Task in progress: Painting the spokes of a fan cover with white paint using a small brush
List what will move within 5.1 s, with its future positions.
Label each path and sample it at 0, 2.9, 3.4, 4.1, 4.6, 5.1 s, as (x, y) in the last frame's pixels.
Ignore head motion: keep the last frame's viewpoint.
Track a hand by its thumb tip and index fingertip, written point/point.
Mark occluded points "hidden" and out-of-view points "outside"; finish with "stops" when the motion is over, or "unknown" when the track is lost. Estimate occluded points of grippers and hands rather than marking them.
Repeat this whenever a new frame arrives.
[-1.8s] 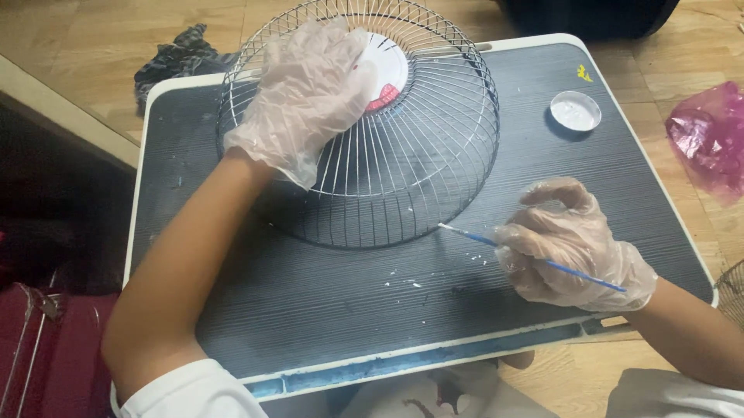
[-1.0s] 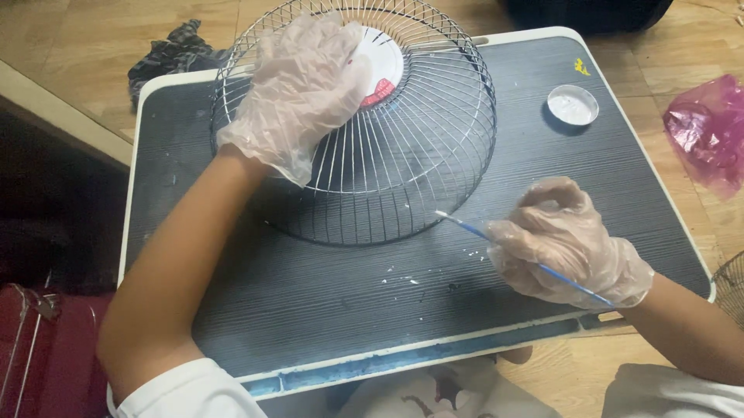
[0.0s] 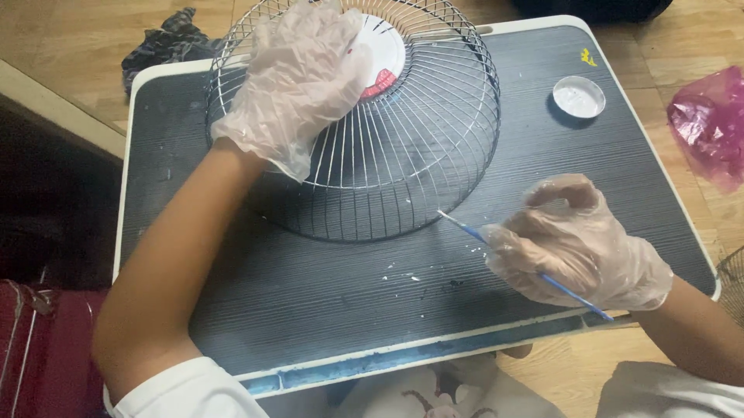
small blue paintbrush: (525, 265) (543, 231) (562, 219) (557, 250) (634, 188) (696, 57)
left hand: (363, 58)/(356, 14) (365, 61)/(354, 23) (363, 54)/(360, 20) (358, 75)/(345, 43) (367, 206)/(366, 71) (391, 164)/(348, 62)
right hand: (515, 216)/(492, 215) (556, 194)/(550, 210) (607, 182)/(595, 198) (519, 229)/(514, 219) (620, 163)/(606, 167) (680, 42)/(670, 91)

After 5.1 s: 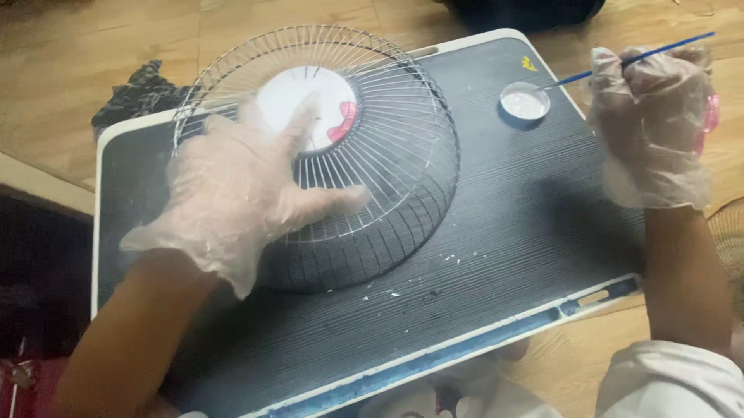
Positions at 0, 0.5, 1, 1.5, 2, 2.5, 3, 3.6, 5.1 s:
small blue paintbrush: (625, 62) (586, 74) (580, 79) (595, 68) (553, 149) (541, 158) (541, 161) (545, 164) (551, 175)
left hand: (358, 189)/(308, 98) (325, 116)/(321, 75) (342, 125)/(320, 68) (329, 121)/(317, 64) (334, 123)/(324, 69) stops
right hand: (610, 50)/(609, 94) (571, 65)/(579, 106) (569, 67)/(566, 105) (584, 54)/(574, 91) (538, 138)/(523, 170) (528, 148)/(512, 179) (532, 153)/(508, 175) (536, 161)/(518, 187) (527, 174)/(516, 192)

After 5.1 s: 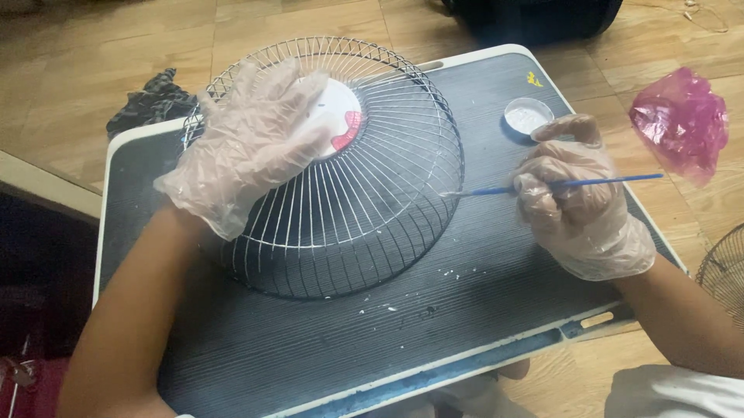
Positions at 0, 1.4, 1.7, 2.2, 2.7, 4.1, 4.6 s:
right hand: (526, 184)/(516, 202) (527, 176)/(518, 191) (517, 186)/(512, 201) (532, 173)/(517, 198) (529, 172)/(516, 193) (532, 177)/(522, 194) (535, 179)/(546, 169)

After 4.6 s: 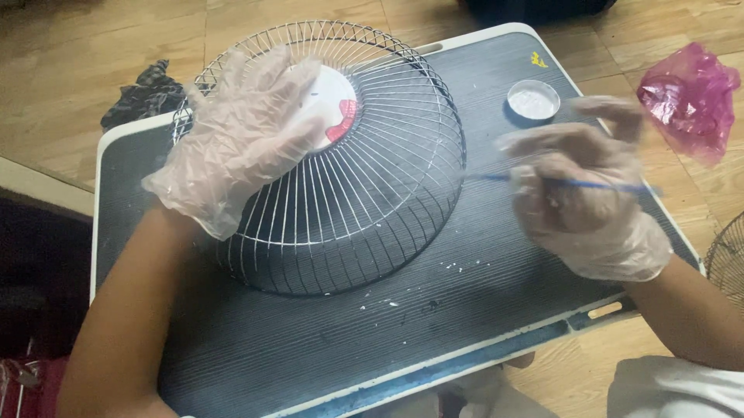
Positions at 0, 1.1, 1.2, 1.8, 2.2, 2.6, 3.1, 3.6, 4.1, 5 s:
small blue paintbrush: (551, 182) (584, 203) (566, 196) (533, 133) (539, 125) (573, 140) (570, 147) (573, 155) (561, 168) (530, 191)
right hand: (533, 168)/(544, 157) (554, 179)/(543, 162) (543, 180)/(546, 176) (511, 145)/(504, 149) (526, 139)/(510, 135) (548, 126)/(537, 159) (539, 138)/(530, 176) (540, 144)/(531, 171) (529, 153)/(529, 180) (503, 178)/(503, 191)

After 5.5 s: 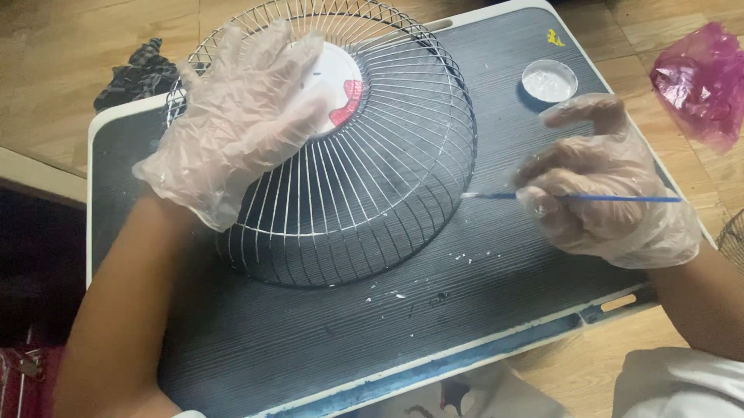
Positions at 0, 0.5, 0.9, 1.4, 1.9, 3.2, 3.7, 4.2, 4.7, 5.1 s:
round wire fan cover: (322, 136) (322, 135) (321, 134) (323, 134) (320, 135) (312, 157) (304, 155) stops
small blue paintbrush: (572, 197) (542, 211) (559, 217) (555, 208) (580, 180) (699, 25) (670, 42) (655, 37) (641, 37) (646, 40)
left hand: (329, 106)/(318, 38) (330, 107)/(318, 34) (328, 104)/(317, 34) (330, 104)/(318, 36) (330, 107)/(315, 36) (299, 190)/(318, 85) (213, 219)/(338, 130) (213, 220)/(340, 116) (200, 229)/(342, 124) (221, 234)/(335, 109)
right hand: (528, 180)/(529, 198) (504, 198)/(518, 214) (518, 207)/(521, 204) (515, 185)/(513, 193) (533, 161)/(528, 177) (691, 7)/(656, 61) (666, 33)/(647, 78) (643, 34)/(635, 85) (630, 25)/(618, 61) (633, 27)/(630, 73)

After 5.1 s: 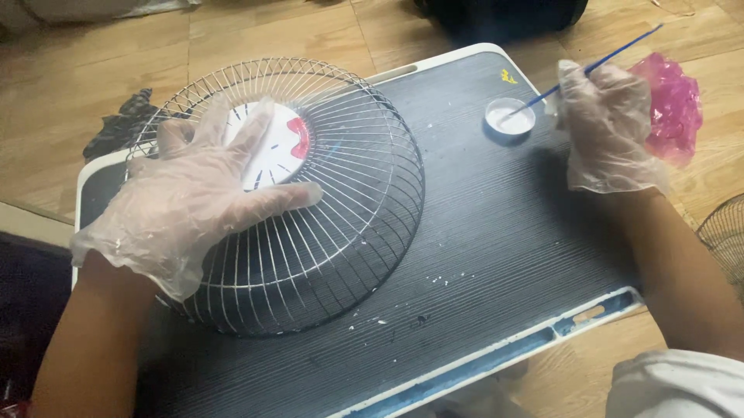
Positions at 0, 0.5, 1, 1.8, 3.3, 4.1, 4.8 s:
small blue paintbrush: (581, 73) (544, 93) (487, 118) (518, 113) (601, 64) (599, 61) (516, 105)
left hand: (198, 272)/(304, 148) (310, 207)/(267, 117) (287, 229)/(273, 112) (316, 201)/(272, 117) (256, 249)/(283, 129) (175, 253)/(315, 188) (186, 254)/(321, 184)
right hand: (569, 62)/(572, 102) (539, 80)/(533, 115) (482, 108)/(480, 133) (495, 105)/(486, 121) (591, 51)/(587, 78) (594, 49)/(592, 70) (508, 95)/(504, 125)

